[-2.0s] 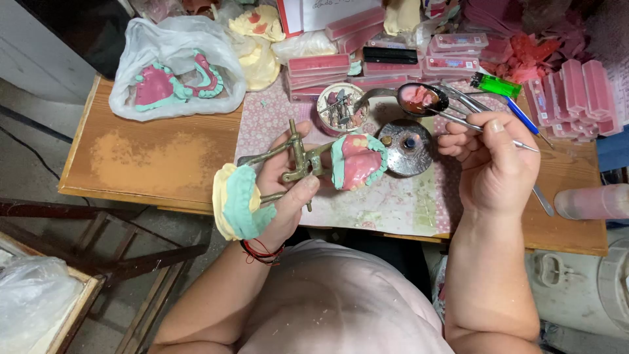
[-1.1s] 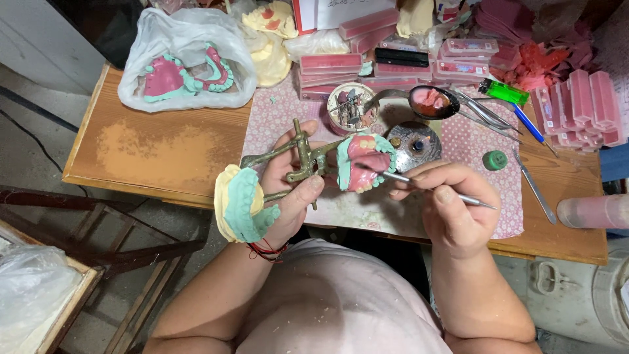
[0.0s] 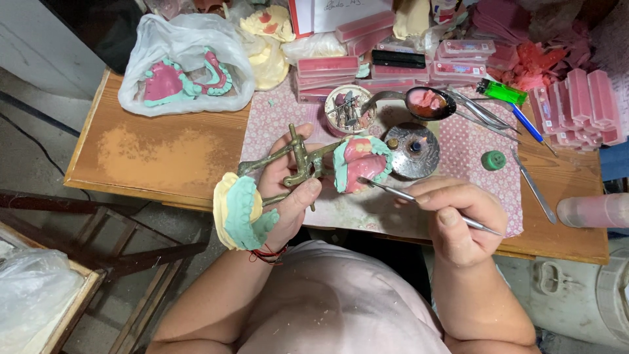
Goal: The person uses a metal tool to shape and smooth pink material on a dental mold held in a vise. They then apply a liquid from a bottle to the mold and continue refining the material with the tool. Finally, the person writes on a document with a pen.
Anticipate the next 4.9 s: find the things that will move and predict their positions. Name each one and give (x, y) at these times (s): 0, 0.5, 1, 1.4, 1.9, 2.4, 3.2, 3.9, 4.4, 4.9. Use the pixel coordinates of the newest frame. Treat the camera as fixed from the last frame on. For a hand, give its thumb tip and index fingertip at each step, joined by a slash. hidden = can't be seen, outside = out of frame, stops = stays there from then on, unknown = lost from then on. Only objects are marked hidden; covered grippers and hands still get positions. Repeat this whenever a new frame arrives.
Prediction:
pointed metal wax knife: (430, 206) (489, 135) (478, 163) (425, 192) (412, 203) (418, 207) (489, 142) (433, 195) (417, 206) (419, 207)
left hand: (317, 182)/(309, 129) (316, 182)/(315, 145) (315, 183)/(312, 144) (313, 183)/(301, 129) (314, 181)/(301, 129) (311, 182)/(299, 130) (317, 178)/(311, 142) (315, 178)/(305, 134) (310, 175)/(300, 127) (305, 176)/(294, 129)
right hand: (446, 212)/(424, 204) (503, 127)/(486, 127) (507, 161)/(485, 160) (442, 203)/(422, 191) (429, 213)/(407, 204) (437, 218)/(416, 209) (503, 137)/(488, 135) (457, 203)/(433, 197) (436, 217)/(416, 207) (436, 223)/(414, 211)

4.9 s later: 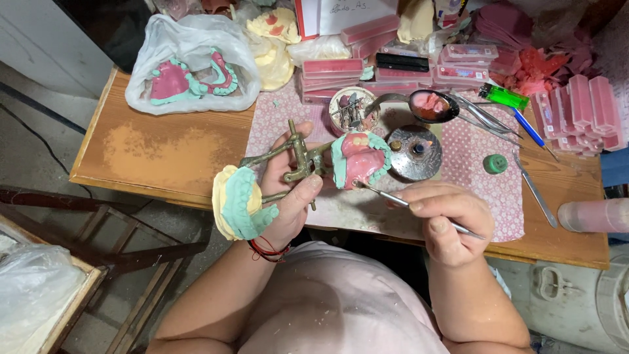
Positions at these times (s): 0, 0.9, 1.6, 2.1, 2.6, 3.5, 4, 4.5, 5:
pointed metal wax knife: (420, 208) (482, 166) (476, 172) (413, 201) (416, 209) (410, 206) (409, 205) (424, 189) (515, 141)
right hand: (436, 225)/(415, 212) (486, 161)/(477, 160) (492, 174)/(483, 174) (430, 209)/(408, 202) (431, 217)/(409, 210) (429, 217)/(406, 207) (419, 216)/(395, 203) (431, 199)/(409, 188) (514, 136)/(504, 133)

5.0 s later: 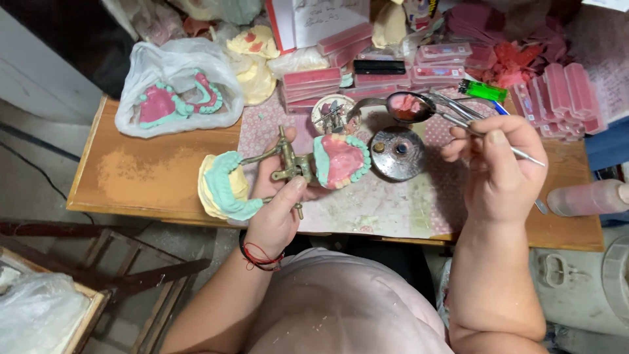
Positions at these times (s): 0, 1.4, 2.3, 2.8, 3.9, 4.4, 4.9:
dental mold on brass articulator: (285, 173) (298, 168) (322, 197) (322, 219) (342, 218) (332, 216) (326, 209)
pointed metal wax knife: (486, 137) (458, 175) stops
plastic bottle of pink liquid with nozzle: (590, 198) (590, 198) (590, 198) (590, 198) (590, 198) (590, 198) (608, 199)
left hand: (302, 178)/(289, 134) (326, 200)/(275, 134) (317, 198)/(279, 189) (317, 210)/(322, 179) (352, 250)/(328, 188) (338, 248)/(318, 192) (340, 249)/(308, 180)
right hand: (488, 131)/(479, 128) (462, 176)/(459, 168) (367, 313)/(342, 225) (357, 302)/(351, 221) (329, 262)/(360, 208) (409, 251)/(427, 210) (573, 191)/(614, 193)

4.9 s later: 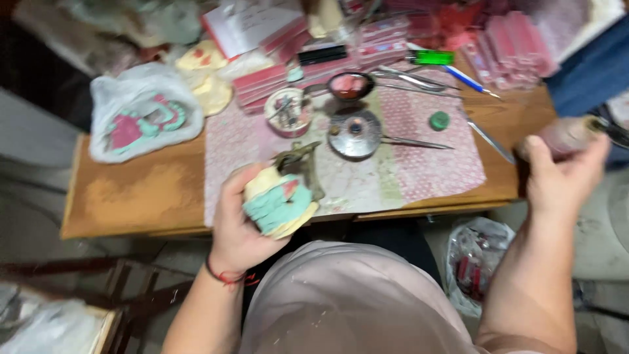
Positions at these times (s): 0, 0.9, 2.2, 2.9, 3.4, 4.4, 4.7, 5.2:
dental mold on brass articulator: (281, 195) (276, 198) (270, 189) (279, 184) (276, 185) (271, 185) stops
long double-ended metal spatula: (418, 91) (418, 91) (418, 91) (424, 91) (454, 126) (358, 158) (354, 156) (355, 153)
plastic bottle of pink liquid with nozzle: (564, 138) (342, 203) (530, 136) stops
left hand: (302, 230)/(258, 170) (286, 226)/(265, 171) (285, 217)/(246, 171) (297, 226)/(259, 160) (295, 226)/(258, 164) (290, 221)/(256, 161) stops
right hand: (531, 137)/(569, 131) (323, 233)/(330, 179) (539, 133)/(554, 146) (460, 103)/(457, 87) (422, 134)/(421, 134) (304, 171)/(311, 167) stops

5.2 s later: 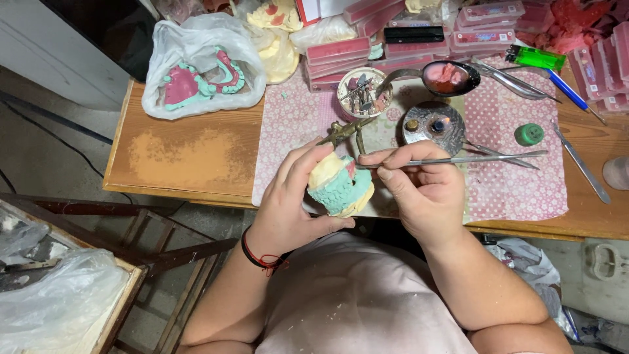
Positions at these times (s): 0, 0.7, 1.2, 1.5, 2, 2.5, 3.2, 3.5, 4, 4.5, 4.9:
long double-ended metal spatula: (450, 160) (451, 163) (447, 164) (442, 166) (442, 166) (449, 183) (454, 167) (448, 174) stops
right hand: (384, 168)/(391, 167) (385, 174)/(395, 170) (380, 173)/(388, 172) (380, 177)/(386, 176) (382, 176)/(389, 175) (384, 178)/(384, 182) (386, 175)/(397, 173) (377, 176)/(386, 176) stops

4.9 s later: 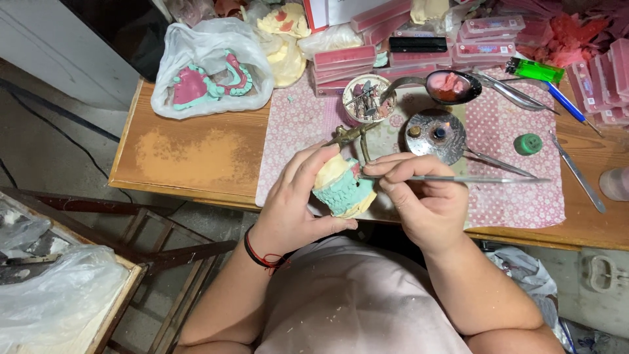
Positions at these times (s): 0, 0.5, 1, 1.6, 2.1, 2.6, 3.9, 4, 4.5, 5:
dental mold on brass articulator: (344, 180) (344, 180) (345, 180) (351, 178) (359, 177) (356, 178) (396, 199) (397, 200) (401, 199) (402, 183)
long double-ended metal spatula: (455, 179) (454, 176) (477, 151) (594, 51) (605, 72) outside (476, 233) (473, 237) (517, 233) outside
plastic bottle of pink liquid with nozzle: (615, 184) (615, 184) (615, 184) (615, 184) (615, 184) (615, 184) (456, 223) (451, 227) (508, 211) outside
left hand: (357, 226)/(335, 150) (357, 227)/(334, 149) (358, 227)/(336, 150) (345, 213)/(340, 144) (360, 200)/(357, 151) (338, 203)/(342, 150) (380, 229)/(391, 180) (384, 231)/(391, 182) (396, 241)/(403, 174) (407, 219)/(387, 164)
right hand: (387, 177)/(391, 180) (389, 176)/(390, 178) (408, 168)/(418, 163) (506, 77)/(526, 71) (544, 76)/(577, 70) outside (427, 240)/(453, 197) (422, 248)/(449, 199) (469, 228)/(507, 190) (621, 162)/outside

